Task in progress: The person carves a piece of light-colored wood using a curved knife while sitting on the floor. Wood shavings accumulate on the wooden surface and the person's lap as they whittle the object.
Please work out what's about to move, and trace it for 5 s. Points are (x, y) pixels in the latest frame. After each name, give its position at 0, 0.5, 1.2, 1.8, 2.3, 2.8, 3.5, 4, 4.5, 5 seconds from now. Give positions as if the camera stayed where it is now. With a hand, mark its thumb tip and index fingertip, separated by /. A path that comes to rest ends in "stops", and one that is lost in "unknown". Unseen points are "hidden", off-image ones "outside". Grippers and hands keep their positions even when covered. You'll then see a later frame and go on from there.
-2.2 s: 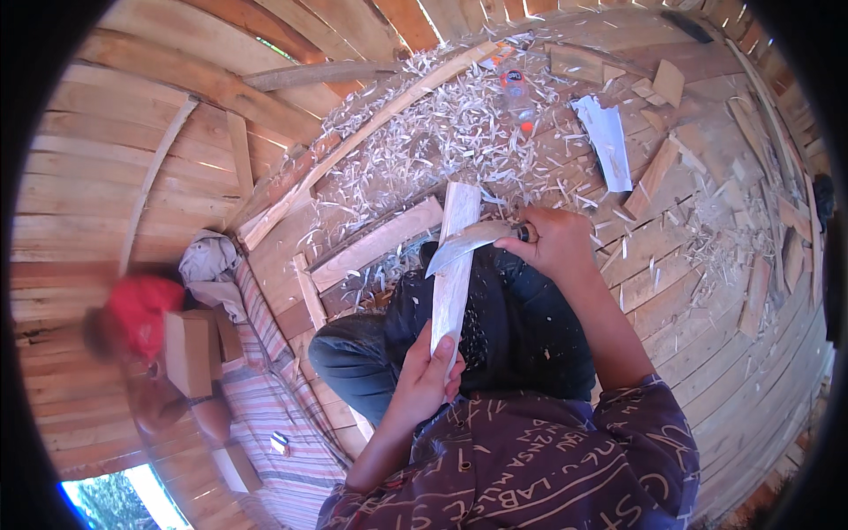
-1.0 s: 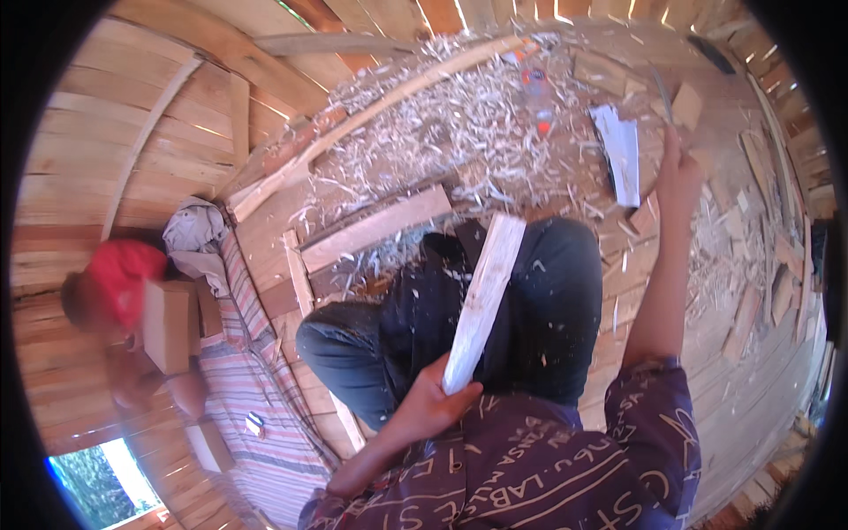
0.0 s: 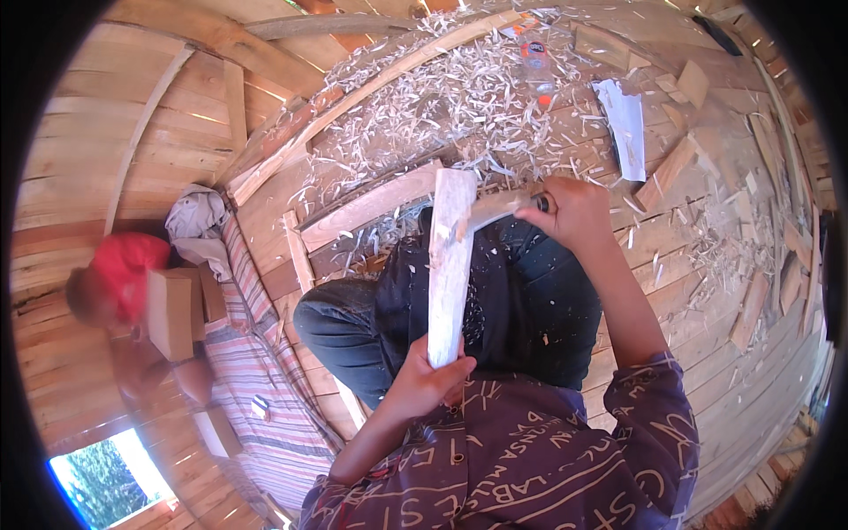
light-colored wood piece: (449, 268) (425, 266) (453, 280) (427, 237) (447, 229) (427, 237) (409, 245) (445, 240) (458, 252) (431, 228)
curved knife: (504, 205) (492, 232) (555, 105) (467, 202) (478, 174) (473, 176) (499, 147) (474, 167) (573, 132) (553, 114)
left hand: (473, 366)/(461, 359) (454, 365)/(442, 356) (466, 377)/(459, 363) (456, 322)/(443, 319) (483, 334)/(471, 325) (464, 323)/(451, 316) (448, 326)/(438, 319) (435, 286)/(457, 304) (430, 296)/(462, 326) (446, 298)/(426, 298)
right hand: (511, 219)/(557, 214) (504, 243)/(537, 249) (545, 120)/(543, 158) (478, 203)/(504, 198) (495, 165)/(516, 183) (484, 181)/(510, 193) (506, 148)/(514, 182) (485, 174)/(506, 189) (566, 129)/(550, 157) (550, 129)/(535, 163)

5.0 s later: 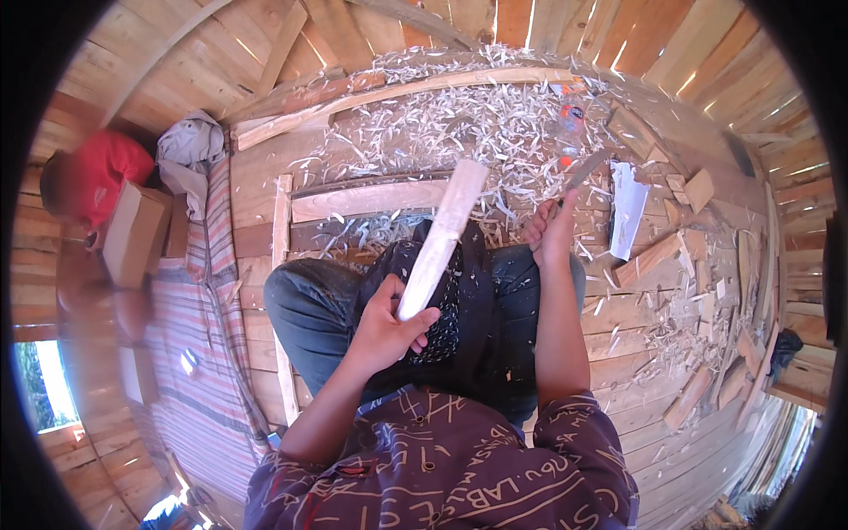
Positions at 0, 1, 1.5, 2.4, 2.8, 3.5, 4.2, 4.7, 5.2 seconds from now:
light-colored wood piece: (441, 241) (377, 219) (391, 263) (451, 317) (461, 285) (472, 299) (484, 284) (492, 279) (501, 253)
curved knife: (578, 179) (525, 218) (557, 257) (594, 253) (583, 247) (575, 265) (588, 273) (602, 284) (606, 289)
left hand: (435, 310)/(414, 305) (417, 261)/(423, 245) (454, 291)/(460, 273) (392, 375)/(399, 366) (418, 343)/(407, 325) (398, 364)/(400, 299) (401, 333)/(402, 323) (406, 299)/(404, 292) (430, 297)/(428, 269)
right hand: (570, 191)/(545, 215) (488, 249)/(499, 264) (488, 275)/(505, 288) (515, 288)/(546, 297) (511, 276)/(531, 291) (512, 267)/(529, 285) (536, 262)/(543, 273) (559, 261)/(558, 269) (567, 261)/(567, 256)

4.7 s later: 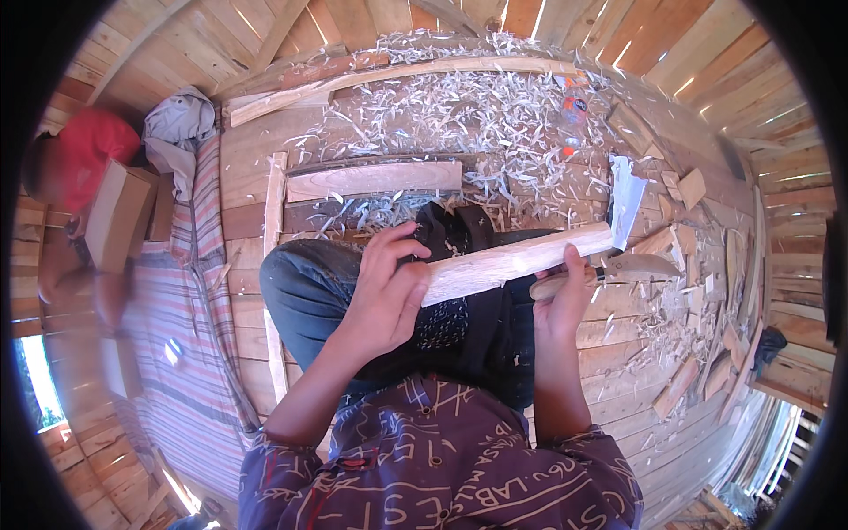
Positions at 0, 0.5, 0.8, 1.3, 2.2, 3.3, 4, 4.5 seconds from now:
light-colored wood piece: (510, 261) (515, 235) (461, 239) (398, 196) (477, 222) (508, 288) (457, 261) (412, 273)
curved knife: (612, 269) (618, 274) (586, 274) (530, 252) (531, 180) (616, 174) (510, 201) (567, 190)
left hand: (424, 280)/(422, 273) (442, 279)/(439, 250) (500, 264)/(497, 227) (431, 236)/(428, 222) (478, 297)/(466, 270) (486, 355)/(486, 317) (463, 320)/(462, 306) (419, 313)/(427, 308)
right hand: (572, 246)/(570, 253) (581, 246)/(579, 241) (525, 251)/(529, 242) (521, 272)/(521, 294) (534, 201)/(561, 216) (608, 178)/(602, 208) (517, 212)/(560, 226) (569, 207)/(575, 231)

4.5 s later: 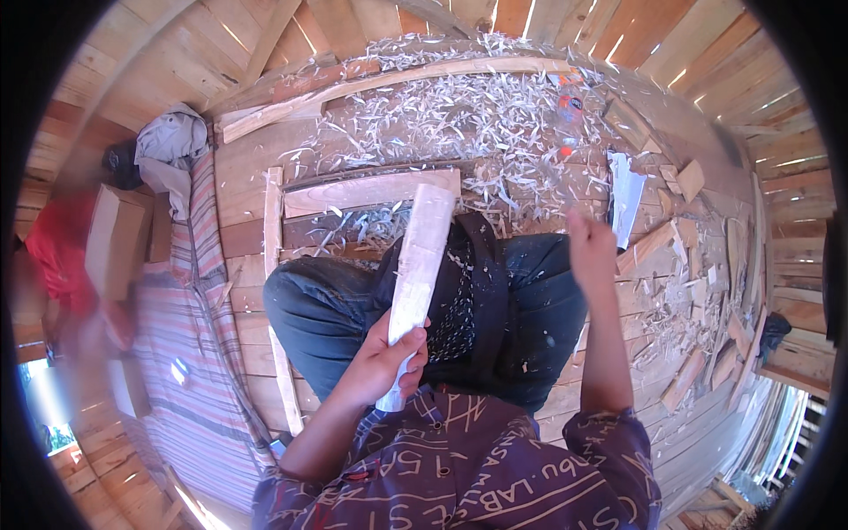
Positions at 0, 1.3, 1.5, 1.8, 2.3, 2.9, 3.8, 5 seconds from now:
light-colored wood piece: (416, 289) (430, 272) (450, 266) (471, 310) (459, 274) (373, 254) (394, 270) (367, 124)
curved knife: (567, 193) (508, 211) (488, 207) (600, 139) (504, 200) (516, 185) (565, 24) (466, 118)
left hand: (426, 330)/(433, 323) (439, 318)/(448, 306) (458, 329)/(457, 307) (471, 364)/(477, 349) (467, 326)/(466, 306) (380, 288)/(398, 277) (401, 337)/(401, 321) (390, 162)/(391, 168)
right hand: (570, 211)/(577, 234) (522, 225)/(541, 247) (501, 218)/(535, 236) (587, 160)/(579, 196) (511, 211)/(540, 222) (522, 202)/(530, 217) (536, 66)/(543, 108) (477, 144)/(495, 163)

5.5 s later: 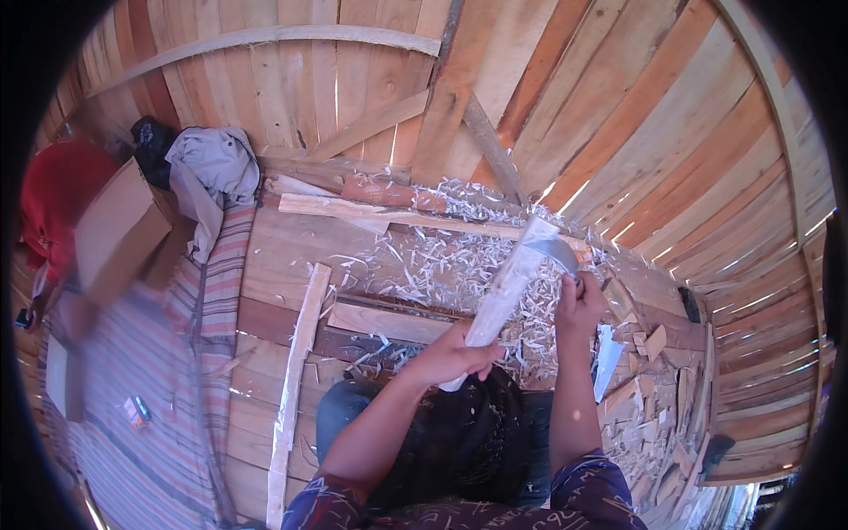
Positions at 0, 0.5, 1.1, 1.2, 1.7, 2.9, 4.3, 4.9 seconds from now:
light-colored wood piece: (501, 299) (459, 286) (469, 292) (475, 296) (495, 313) (488, 422) (526, 411) (510, 435)
curved knife: (562, 258) (561, 366) (544, 326) (532, 278) (609, 276) (519, 416) (564, 402) (532, 422)
dark cloth: (457, 431) (457, 431) (457, 431) (457, 431) (457, 431) (453, 444) (443, 422) (416, 424)
left hand: (501, 350)/(491, 353) (480, 332)/(475, 337) (487, 336)/(479, 334) (488, 340)/(478, 338) (502, 353)/(495, 355) (468, 490)/(459, 479) (448, 463)/(441, 443) (467, 453)/(470, 433)
right hand: (577, 268)/(577, 281) (563, 381)/(570, 388) (544, 350)/(550, 358) (540, 315)/(550, 327) (597, 268)/(579, 293) (492, 460)/(511, 455) (537, 450)/(546, 440) (520, 477)/(533, 460)

